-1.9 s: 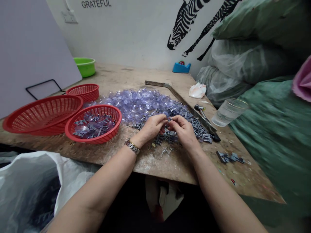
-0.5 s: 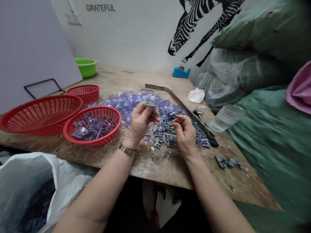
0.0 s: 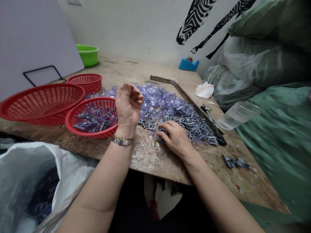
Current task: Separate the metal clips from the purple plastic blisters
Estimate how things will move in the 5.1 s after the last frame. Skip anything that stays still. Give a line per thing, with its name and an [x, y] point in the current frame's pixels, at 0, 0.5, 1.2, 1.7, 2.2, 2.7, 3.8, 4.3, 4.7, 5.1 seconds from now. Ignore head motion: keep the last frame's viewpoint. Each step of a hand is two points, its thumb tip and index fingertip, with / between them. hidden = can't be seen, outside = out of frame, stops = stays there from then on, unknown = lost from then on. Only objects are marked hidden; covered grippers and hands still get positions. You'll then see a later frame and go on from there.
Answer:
purple plastic blister: hidden hidden [174, 123] [163, 112] [162, 117] [168, 119] [174, 120] [168, 118] [171, 120] [174, 120]
grey metal clip: hidden hidden hidden [163, 140] [172, 125] [176, 122] [178, 120] [181, 123] [178, 121] [177, 119]
left hand: [130, 79]/[138, 85] [171, 113]/[168, 116] [170, 120]/[175, 122] [165, 110]/[165, 114] [165, 112]/[164, 115] [170, 116]/[168, 119] [175, 119]/[171, 119] [169, 114]/[166, 115] [173, 117]/[169, 119] [178, 120]/[172, 121]
right hand: [157, 131]/[156, 128] [169, 124]/[169, 129] [175, 120]/[176, 130] [163, 140]/[161, 138] [173, 126]/[171, 125] [177, 123]/[179, 122] [177, 122]/[176, 119] [181, 119]/[184, 120] [177, 120]/[181, 122] [178, 120]/[181, 123]

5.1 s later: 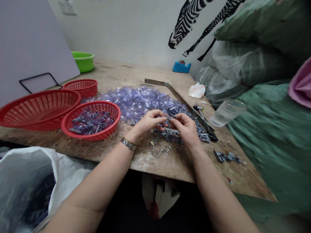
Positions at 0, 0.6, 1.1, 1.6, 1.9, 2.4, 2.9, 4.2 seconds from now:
left hand: [169, 119]/[164, 121] [166, 116]/[161, 118] [164, 116]/[162, 118] [165, 117]/[162, 119] [165, 120]/[162, 123] [165, 119]/[161, 122] [170, 120]/[165, 122] [168, 120]/[166, 122]
right hand: [169, 119]/[173, 122] [169, 120]/[172, 123] [169, 121]/[171, 124] [169, 122]/[170, 125] [168, 123]/[170, 127] [167, 123]/[167, 121] [165, 123]/[166, 120] [168, 121]/[170, 119]

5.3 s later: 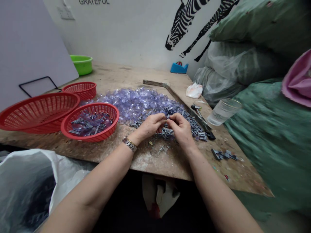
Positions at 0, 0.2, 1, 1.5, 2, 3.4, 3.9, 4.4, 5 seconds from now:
left hand: [167, 121]/[162, 126] [165, 120]/[163, 125] [163, 120]/[164, 121] [164, 120]/[163, 123] [124, 92]/[129, 98] [156, 124]/[156, 123] [155, 122]/[155, 120] [155, 123]/[154, 123] [156, 124]/[157, 123]
right hand: [167, 121]/[169, 122] [166, 120]/[169, 118] [167, 120]/[170, 118] [167, 120]/[170, 115] [169, 118]/[171, 111] [164, 120]/[162, 122] [165, 121]/[162, 122] [165, 122]/[162, 123] [167, 126]/[164, 124]

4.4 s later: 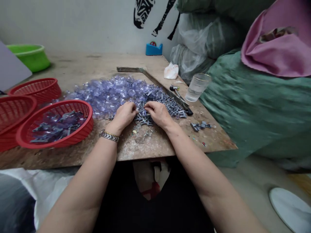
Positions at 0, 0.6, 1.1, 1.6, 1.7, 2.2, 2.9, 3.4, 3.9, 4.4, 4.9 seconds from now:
purple plastic blister: hidden [137, 108] [142, 107] [144, 106] [144, 106] [144, 108] [134, 105] [133, 105] [136, 105] [136, 104] [133, 101]
grey metal clip: hidden hidden hidden hidden hidden hidden hidden hidden [146, 107] [146, 105] [150, 103]
left hand: [136, 111]/[135, 111] [137, 112]/[139, 110] [141, 110]/[143, 106] [143, 110]/[145, 110] [143, 110]/[145, 110] [143, 112]/[145, 113] [136, 103]/[134, 104] [134, 102]/[132, 102] stops
right hand: [145, 108]/[142, 110] [148, 112]/[145, 110] [148, 108]/[148, 110] [146, 108]/[145, 107] [145, 108]/[144, 107] [145, 109]/[146, 111] [147, 110]/[148, 114] [145, 113]/[147, 115] [146, 105]/[150, 108] [146, 107]/[146, 104] [151, 101]/[150, 103]

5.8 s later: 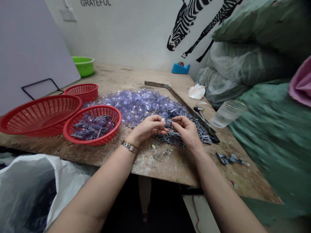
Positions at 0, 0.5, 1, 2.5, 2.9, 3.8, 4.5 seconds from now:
right hand: [171, 123]/[172, 121] [172, 124]/[170, 125] [171, 123]/[173, 124] [173, 121]/[175, 121] [170, 123]/[172, 123] [171, 124]/[172, 128] [170, 124]/[172, 128]

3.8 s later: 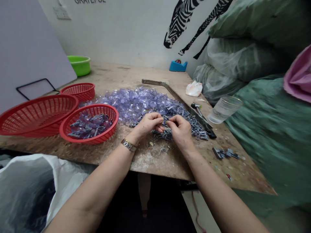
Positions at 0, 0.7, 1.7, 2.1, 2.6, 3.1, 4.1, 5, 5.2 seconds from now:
right hand: [168, 121]/[169, 124] [167, 121]/[169, 124] [168, 123]/[170, 126] [167, 122]/[170, 124] [166, 120]/[165, 120] [164, 121]/[165, 119] [167, 123]/[169, 124] [168, 125]/[165, 120] [167, 123]/[167, 121]

